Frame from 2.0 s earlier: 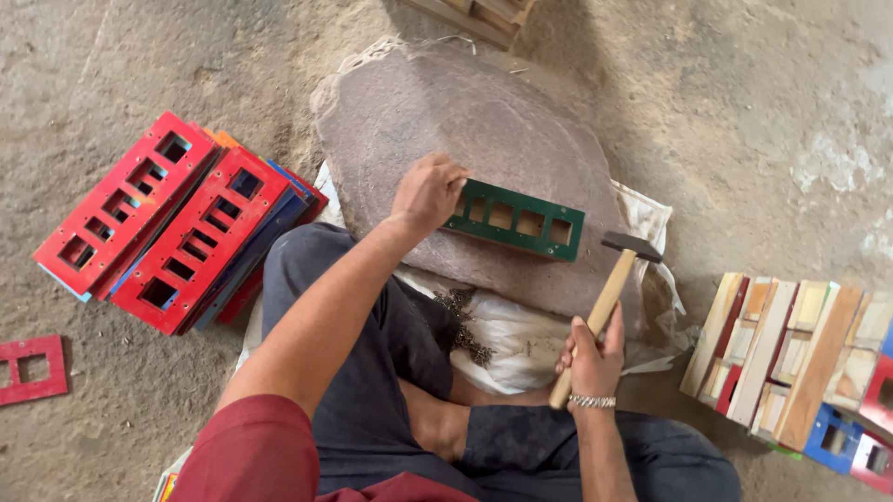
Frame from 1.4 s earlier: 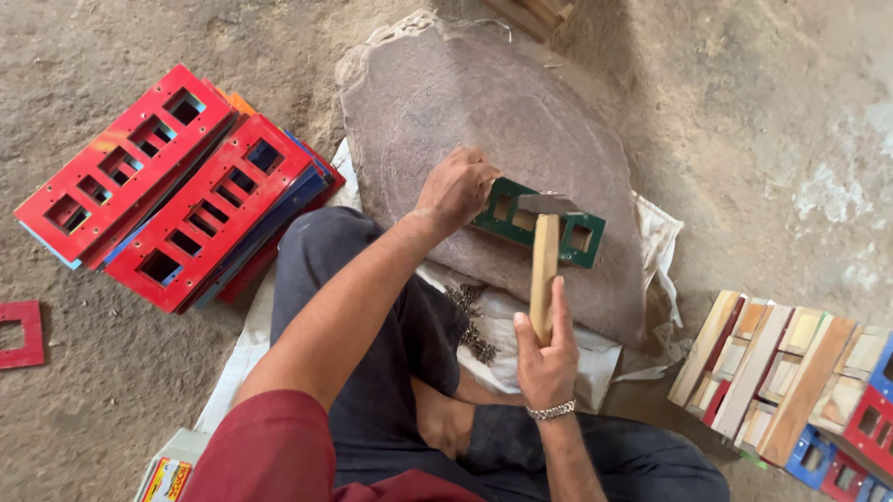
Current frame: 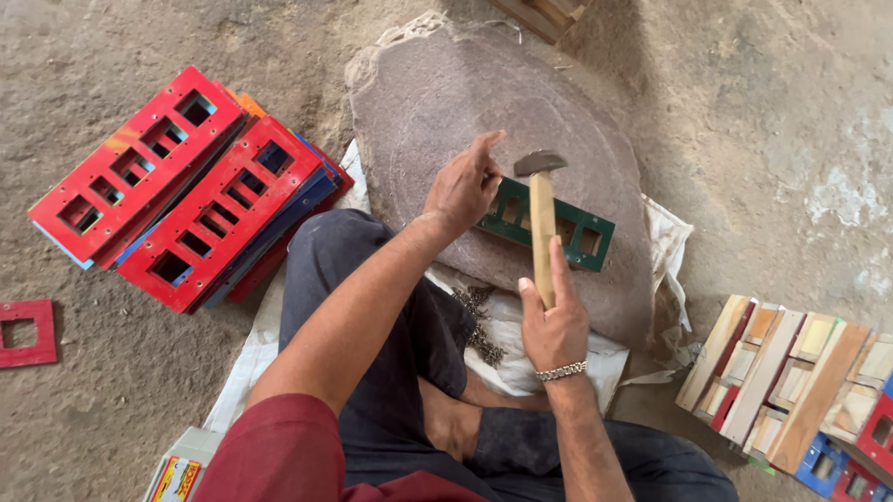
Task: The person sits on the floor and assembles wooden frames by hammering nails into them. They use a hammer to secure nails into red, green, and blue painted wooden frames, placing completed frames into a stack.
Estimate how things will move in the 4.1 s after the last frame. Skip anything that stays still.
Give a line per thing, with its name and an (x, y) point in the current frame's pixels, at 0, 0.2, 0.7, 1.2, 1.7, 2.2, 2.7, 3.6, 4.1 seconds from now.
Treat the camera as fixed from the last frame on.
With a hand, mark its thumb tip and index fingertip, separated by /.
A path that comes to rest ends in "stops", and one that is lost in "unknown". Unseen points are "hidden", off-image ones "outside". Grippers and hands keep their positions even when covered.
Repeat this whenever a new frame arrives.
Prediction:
hammer with wooden handle: (543, 227) (531, 231) (538, 236) (757, 397) (567, 237) (540, 226) (593, 273) (612, 318) (611, 319)
green-faced wooden frame: (536, 223) (537, 223) (536, 223) (536, 219) (536, 221) (538, 220) (542, 223) (502, 217) (491, 208)
left hand: (494, 180)/(499, 133) (492, 180)/(497, 133) (491, 181)/(496, 132) (482, 171)/(486, 145) (484, 175)/(487, 149) (484, 175)/(485, 153) (509, 198)/(503, 158) (492, 242)/(540, 209) (498, 248)/(526, 190)
right hand: (520, 282)/(556, 237) (516, 284)/(551, 237) (519, 284)/(555, 239) (621, 311)/(648, 306) (534, 273)/(584, 247) (514, 276)/(560, 242) (557, 314)/(593, 290) (584, 323)/(594, 322) (584, 323)/(595, 319)

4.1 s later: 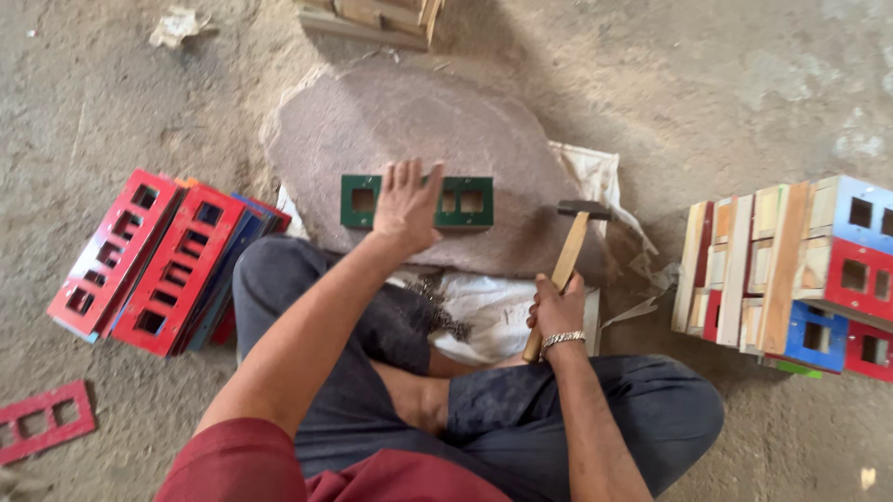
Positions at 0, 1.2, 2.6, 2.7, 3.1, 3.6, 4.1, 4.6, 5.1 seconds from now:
hammer with wooden handle: (565, 265) (535, 267) (511, 249) (513, 247) (515, 250) (502, 232) (507, 222) (500, 230) (507, 223)
left hand: (433, 234)/(438, 176) (460, 276)/(463, 272) (466, 191)/(468, 186) (466, 190)/(468, 182) (466, 190)/(461, 169) (466, 190)/(455, 162) stops
right hand: (539, 277)/(553, 271) (514, 285)/(538, 264) (497, 290)/(532, 257) (499, 289)/(533, 255) (500, 290)/(534, 256) (490, 275)/(520, 231) stops

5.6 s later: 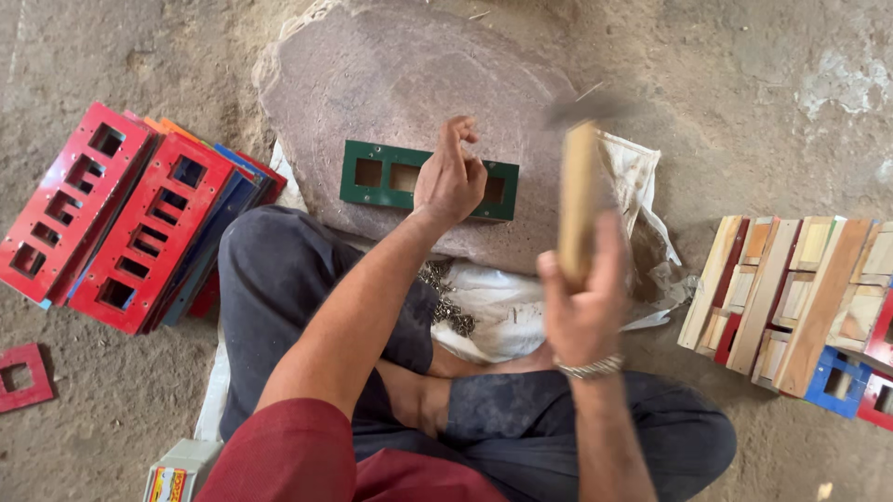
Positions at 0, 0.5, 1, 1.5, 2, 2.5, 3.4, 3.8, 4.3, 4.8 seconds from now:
hammer with wooden handle: (578, 195) (540, 204) (557, 208) (563, 259) (563, 267) (566, 264) (570, 270) (485, 230) (449, 200) (434, 190)
left hand: (474, 163)/(467, 120) (474, 162)/(468, 132) (475, 162)/(470, 134) (485, 158)/(479, 134) (456, 314)/(459, 305) (468, 238)/(469, 233) (391, 139)/(397, 136) (396, 146)/(400, 140) (393, 141)/(399, 133) (393, 145)/(373, 110)
right hand: (554, 255)/(603, 216) (521, 253)/(545, 248) (524, 259)/(547, 260) (534, 290)/(545, 295) (541, 276)/(543, 282) (543, 269)/(543, 272) (540, 289)/(549, 278) (474, 285)/(497, 259) (445, 251)/(471, 200) (435, 241)/(452, 184)

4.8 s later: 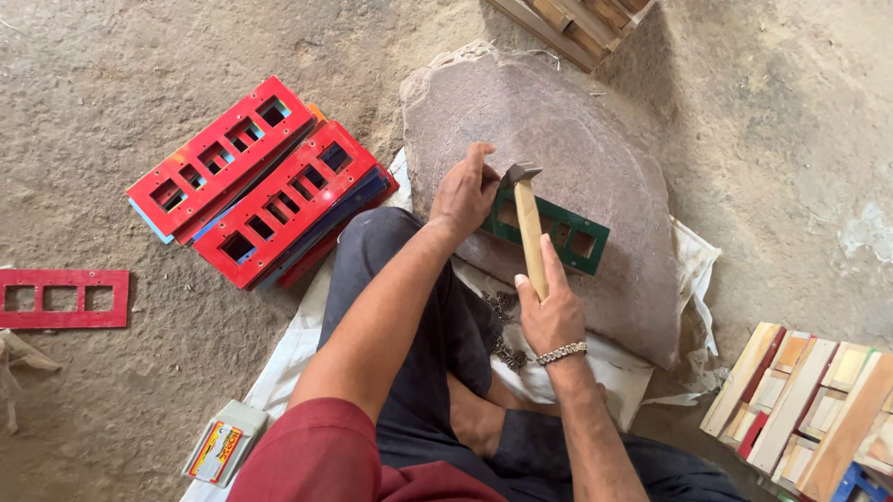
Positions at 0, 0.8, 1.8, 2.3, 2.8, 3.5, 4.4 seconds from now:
hammer with wooden handle: (530, 233) (543, 227) (554, 214) (569, 222) (603, 283) (590, 315) (595, 295)
green-faced wooden frame: (537, 226) (536, 222) (536, 222) (536, 223) (539, 222) (507, 228) outside
left hand: (495, 182)/(491, 149) (491, 181)/(481, 142) (478, 159)/(475, 151) (479, 158)/(476, 157) (487, 179)/(479, 155) (492, 254)/(499, 211) outside
right hand: (518, 278)/(549, 233) (530, 267)/(574, 224) (532, 263)/(556, 256) (533, 266)/(557, 259) (572, 312)/(584, 315) (573, 312)/(564, 317) (566, 293)/(557, 301)

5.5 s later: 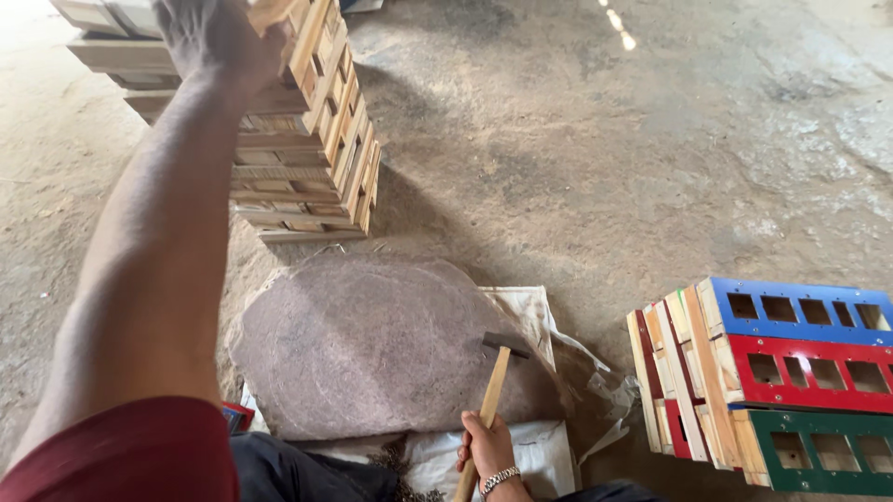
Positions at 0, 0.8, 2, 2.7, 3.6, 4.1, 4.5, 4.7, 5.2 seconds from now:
hammer with wooden handle: (490, 402) (499, 402) (504, 397) (473, 360) (434, 404) (417, 383) (496, 363) (513, 371) (502, 396)
plain wooden box frame: hidden (367, 324) (375, 341) (385, 339) (402, 327) (418, 322) (421, 323) (411, 343) (398, 362)
right hand: (464, 410)/(468, 416) (476, 416)/(480, 423) (498, 421)/(487, 419) (481, 415)/(495, 396) (440, 472)/(455, 470) (436, 434)/(449, 441) (477, 442)/(491, 440) (495, 438)/(508, 433) (474, 434)/(480, 437)

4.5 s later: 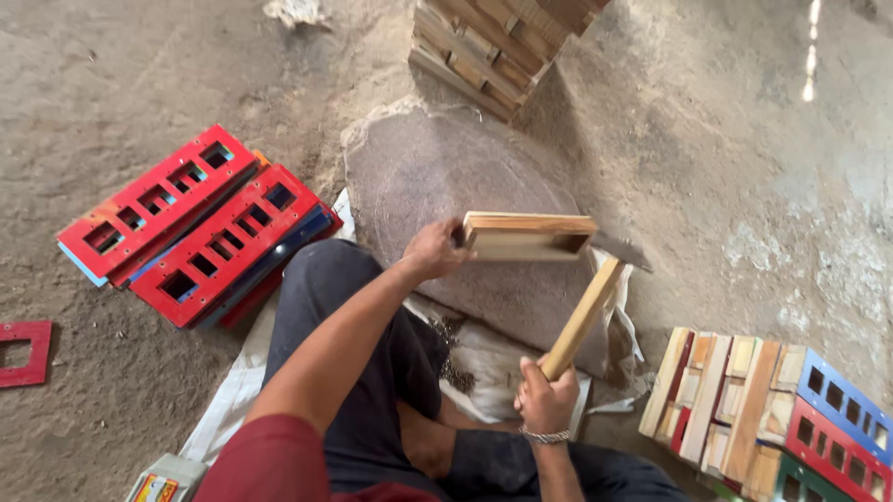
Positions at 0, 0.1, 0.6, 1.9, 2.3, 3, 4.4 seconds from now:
hammer with wooden handle: (586, 310) (580, 320) (545, 331) (563, 327) stops
plain wooden box frame: (527, 236) (508, 247) (486, 255) (486, 255) (482, 262) (454, 270) (473, 259)
red faceplate with cutouts: (226, 245) (226, 245) (230, 235) (495, 254) (485, 255) (457, 263) (475, 254)
left hand: (474, 253)/(463, 229) (460, 255)/(447, 248) (262, 257)/(230, 246) (469, 274)/(464, 245) (425, 271)/(408, 241) (380, 253)/(409, 212) (424, 255)/(401, 225)
right hand: (527, 358)/(541, 363) (529, 360)/(541, 362) (501, 346)/(502, 350) (515, 347)/(556, 334) (512, 301)/(560, 265) (503, 318)/(516, 256) (517, 330)/(567, 289)

